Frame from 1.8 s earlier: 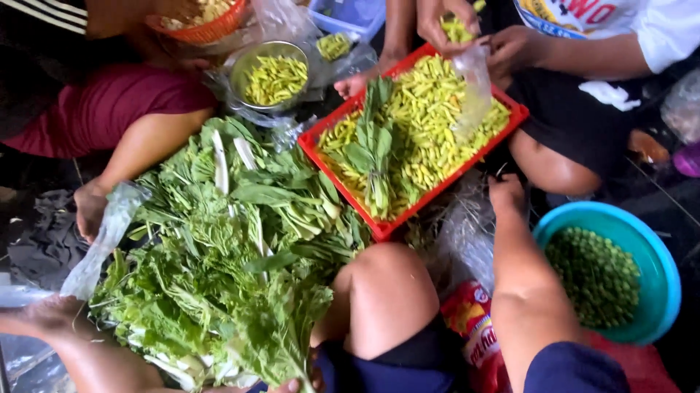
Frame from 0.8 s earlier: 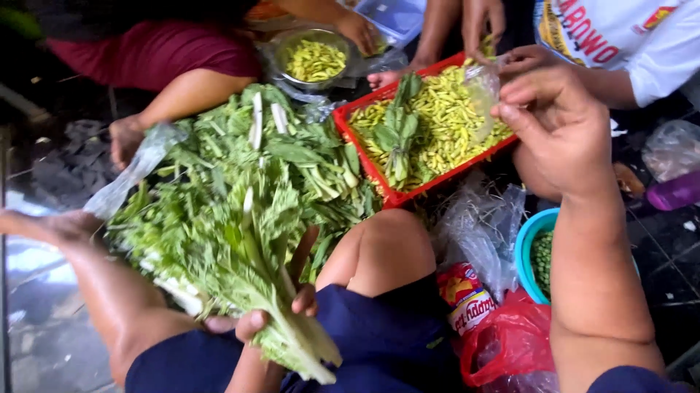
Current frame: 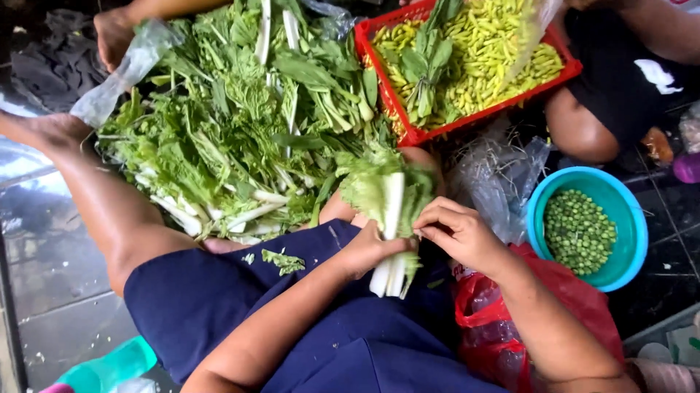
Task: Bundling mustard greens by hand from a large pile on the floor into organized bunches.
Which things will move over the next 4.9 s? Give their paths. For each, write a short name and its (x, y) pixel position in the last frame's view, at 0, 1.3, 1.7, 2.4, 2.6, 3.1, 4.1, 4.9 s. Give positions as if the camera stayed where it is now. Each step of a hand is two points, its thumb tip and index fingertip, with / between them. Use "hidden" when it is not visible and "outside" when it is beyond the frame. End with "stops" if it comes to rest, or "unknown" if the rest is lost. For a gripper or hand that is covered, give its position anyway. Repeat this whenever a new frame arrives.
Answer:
thin pale tying strip: (417, 234) (397, 228) (395, 242) (397, 238) (402, 239) (398, 224) (400, 229) (387, 233)
left hand: (421, 243)/(407, 234) (369, 256)/(363, 243) (375, 251)/(373, 254) (400, 249)/(397, 241) (399, 246)/(399, 241) (392, 241)/(390, 235) (378, 239)/(376, 243) (393, 240)/(389, 233)
right hand: (420, 231)/(417, 229) (412, 240)/(397, 227) (417, 250)/(411, 245) (399, 242)/(393, 233) (407, 239)/(407, 235) (405, 233)/(402, 229) (419, 223)/(430, 219) (392, 233)/(401, 229)

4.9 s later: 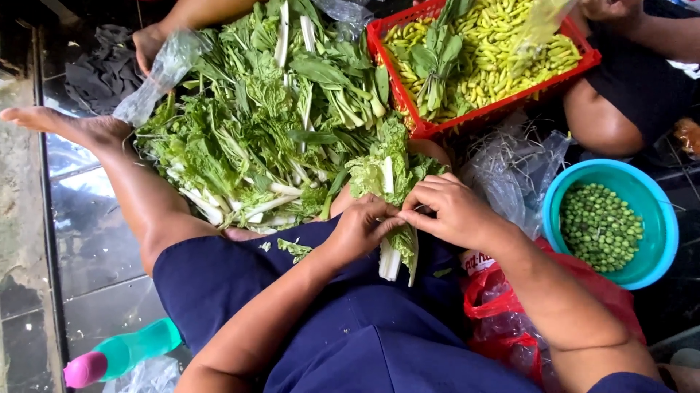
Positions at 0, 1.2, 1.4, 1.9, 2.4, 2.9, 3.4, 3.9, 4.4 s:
bunch of mustard greens: (394, 191) (394, 190) (395, 190) (394, 192) (395, 190) (396, 191) (392, 192) (415, 136) (430, 64)
thin pale tying strip: (396, 216) (396, 219) (396, 218) (400, 217) (402, 217) (402, 217) (405, 214) (436, 165) hidden
left hand: (401, 224)/(398, 218) (399, 220)/(394, 212) (398, 220)/(389, 186) (394, 225)/(389, 186) (400, 218)/(402, 216) (402, 221)/(399, 218) (376, 232)/(373, 221) (387, 208)/(385, 183) (193, 206)/(192, 220)
right hand: (401, 215)/(409, 212) (404, 221)/(404, 218) (402, 220)/(404, 218) (404, 215)/(406, 212) (408, 219)/(405, 222) (406, 218)/(407, 219) (422, 213)/(433, 198) (417, 188)/(431, 153) (417, 106)/(442, 72)

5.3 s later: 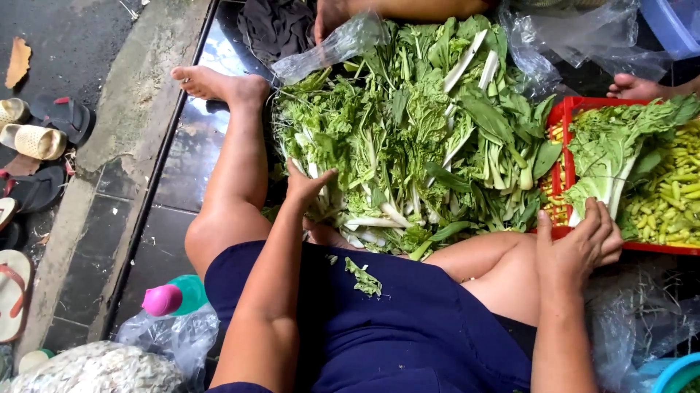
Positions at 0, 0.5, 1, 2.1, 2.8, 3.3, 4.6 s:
bunch of mustard greens: (612, 155) (614, 156) (608, 166) (633, 160) stops
bunch of mustard greens: (315, 147) (316, 148) (311, 134) (297, 127) (514, 204) (539, 298) (513, 290)
left hand: (334, 173)/(287, 158) (344, 171)/(285, 156) (334, 174)/(278, 160) (292, 156)/(291, 145) (456, 273)/(464, 243) (508, 329)/(508, 297) (494, 311)/(504, 298)
right hand: (540, 214)/(588, 199) (539, 217)/(587, 202) (545, 220)/(586, 203) (552, 216)/(576, 204) (628, 305)/(569, 244) (528, 324)/(527, 315) outside

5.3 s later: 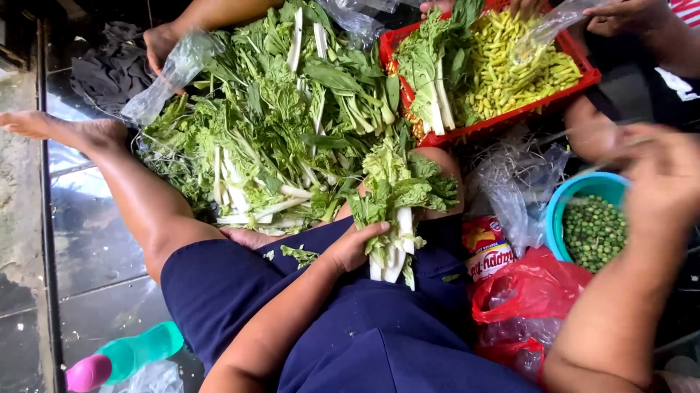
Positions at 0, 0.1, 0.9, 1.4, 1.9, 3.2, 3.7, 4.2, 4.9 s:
thin pale tying strip: (585, 129) (625, 104) (413, 229) hidden hidden hidden hidden hidden hidden
left hand: (385, 228)/(394, 224) (385, 228)/(394, 225) (353, 195)/(389, 198) (362, 204)/(395, 206) (359, 201)/(394, 204) (370, 199)/(398, 203) (375, 205)/(395, 207) (372, 232)/(388, 216) (409, 228)/(399, 214)
right hand: (635, 154)/(626, 134) (646, 155)/(678, 130) (413, 230)/(417, 229) (413, 228)/(424, 237) (404, 265)/(416, 264) (424, 201)/(417, 187) (446, 181)/(442, 168) (436, 182)/(424, 162) (445, 154)/(428, 156)

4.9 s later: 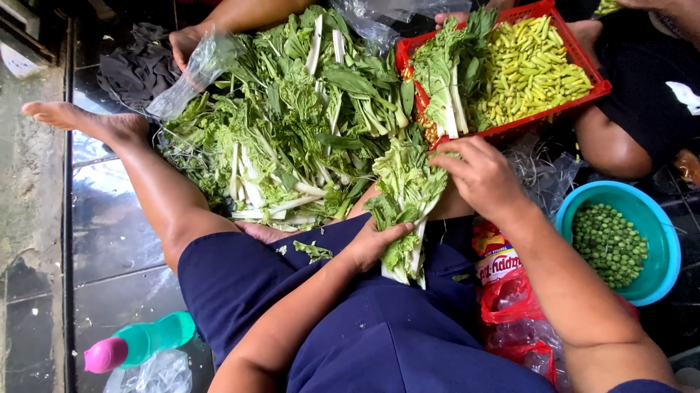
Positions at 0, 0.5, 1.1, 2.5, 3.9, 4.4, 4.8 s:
bunch of mustard greens: (407, 207) (403, 205) (393, 203) (313, 185) (282, 178) (406, 184) (407, 209)
left hand: (414, 229)/(404, 217) (372, 191)/(402, 207) (387, 214)/(388, 209) (307, 212)/(332, 206) (263, 225)/(292, 211) (394, 232)/(399, 207) (418, 220)/(402, 211)
right hand: (451, 158)/(435, 159) (401, 249)/(384, 244) (440, 218)/(445, 215) (369, 226)/(372, 168) (604, 184)/(619, 178) (421, 226)/(411, 206) (433, 242)/(436, 230)

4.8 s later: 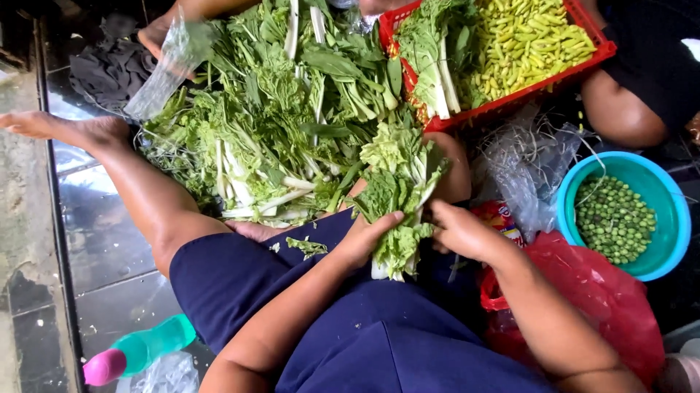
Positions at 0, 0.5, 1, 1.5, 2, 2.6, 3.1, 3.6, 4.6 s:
bunch of mustard greens: (399, 202) (412, 209) (409, 211) (412, 209) (410, 207) (413, 202) (417, 204) (416, 201) (412, 209)
thin pale tying strip: hidden hidden (382, 203) (378, 207) (408, 220) (413, 219) (417, 217) (412, 228) (412, 224)
left hand: (409, 215)/(394, 204) (420, 244)/(380, 232) (366, 226)/(381, 207) (364, 217)/(359, 213) (396, 232)/(403, 233) (414, 237)/(411, 229) (415, 235)/(412, 230) (408, 232)/(404, 226) (397, 233)/(395, 235)
right hand: (428, 235)/(431, 222) (430, 231)/(393, 223) (429, 221)/(395, 207) (431, 221)/(399, 207) (427, 220)/(409, 198) (407, 231)/(417, 224) (422, 220)/(420, 216) (413, 241)/(417, 237) (425, 221)/(434, 217)

